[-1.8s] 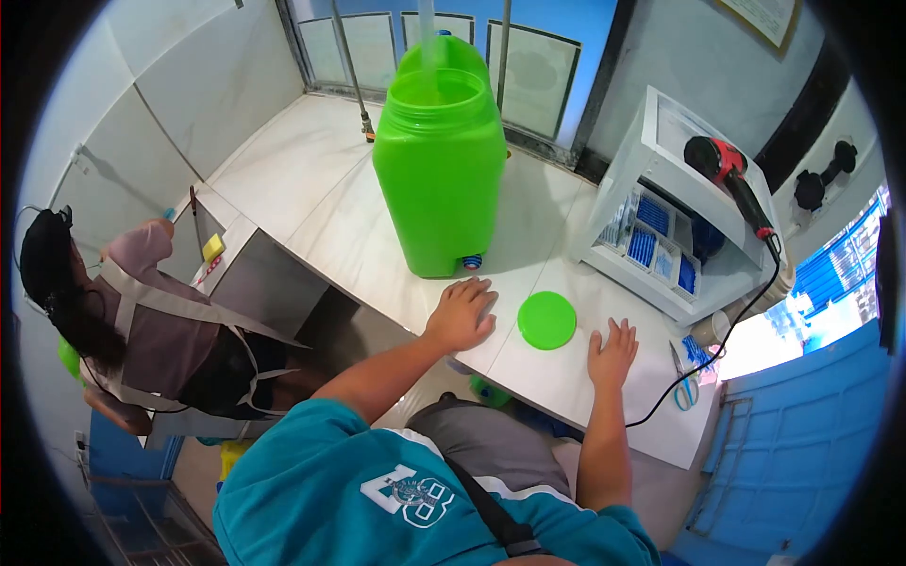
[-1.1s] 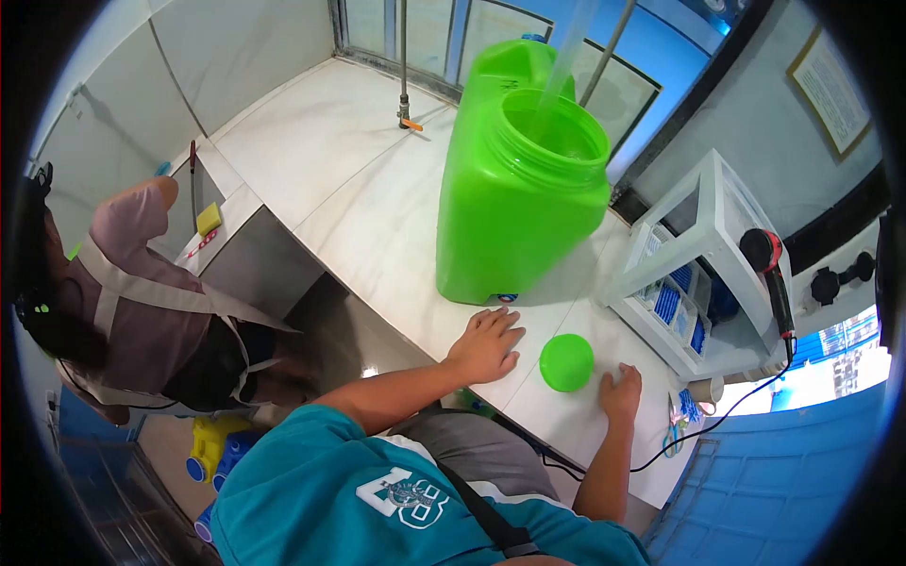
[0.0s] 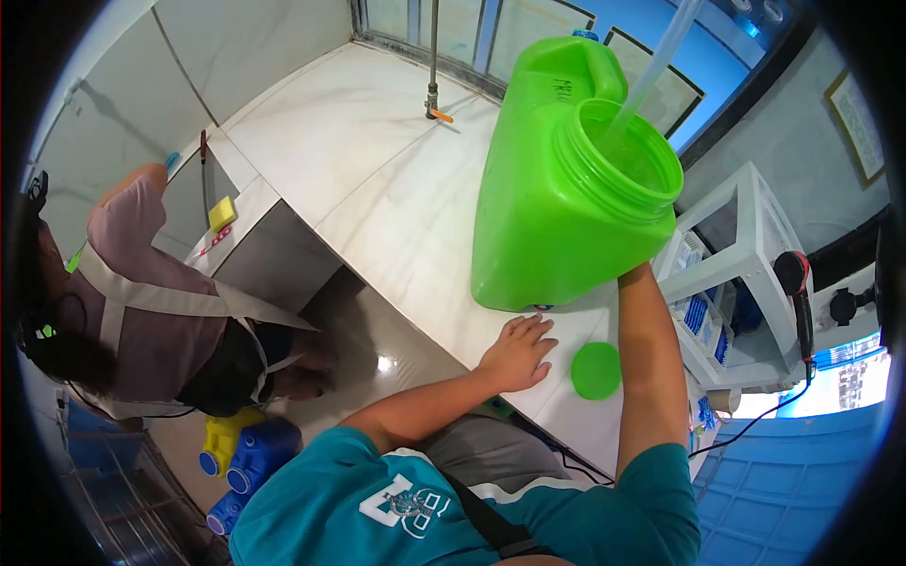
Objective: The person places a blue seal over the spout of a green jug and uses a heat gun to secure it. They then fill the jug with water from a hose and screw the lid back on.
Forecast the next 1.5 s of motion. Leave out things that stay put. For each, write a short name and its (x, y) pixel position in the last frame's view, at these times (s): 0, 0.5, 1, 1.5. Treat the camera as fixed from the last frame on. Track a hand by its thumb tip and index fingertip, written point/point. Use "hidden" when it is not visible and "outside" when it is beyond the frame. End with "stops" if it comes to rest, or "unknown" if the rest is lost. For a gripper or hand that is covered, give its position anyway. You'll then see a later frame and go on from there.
left hand: (546, 365)/(554, 341) (549, 366)/(555, 342) (549, 365)/(557, 340) (591, 397)/(609, 355)
right hand: (594, 214)/(601, 190) (620, 231)/(627, 214) (639, 369)/(641, 360) (628, 298)/(629, 281)

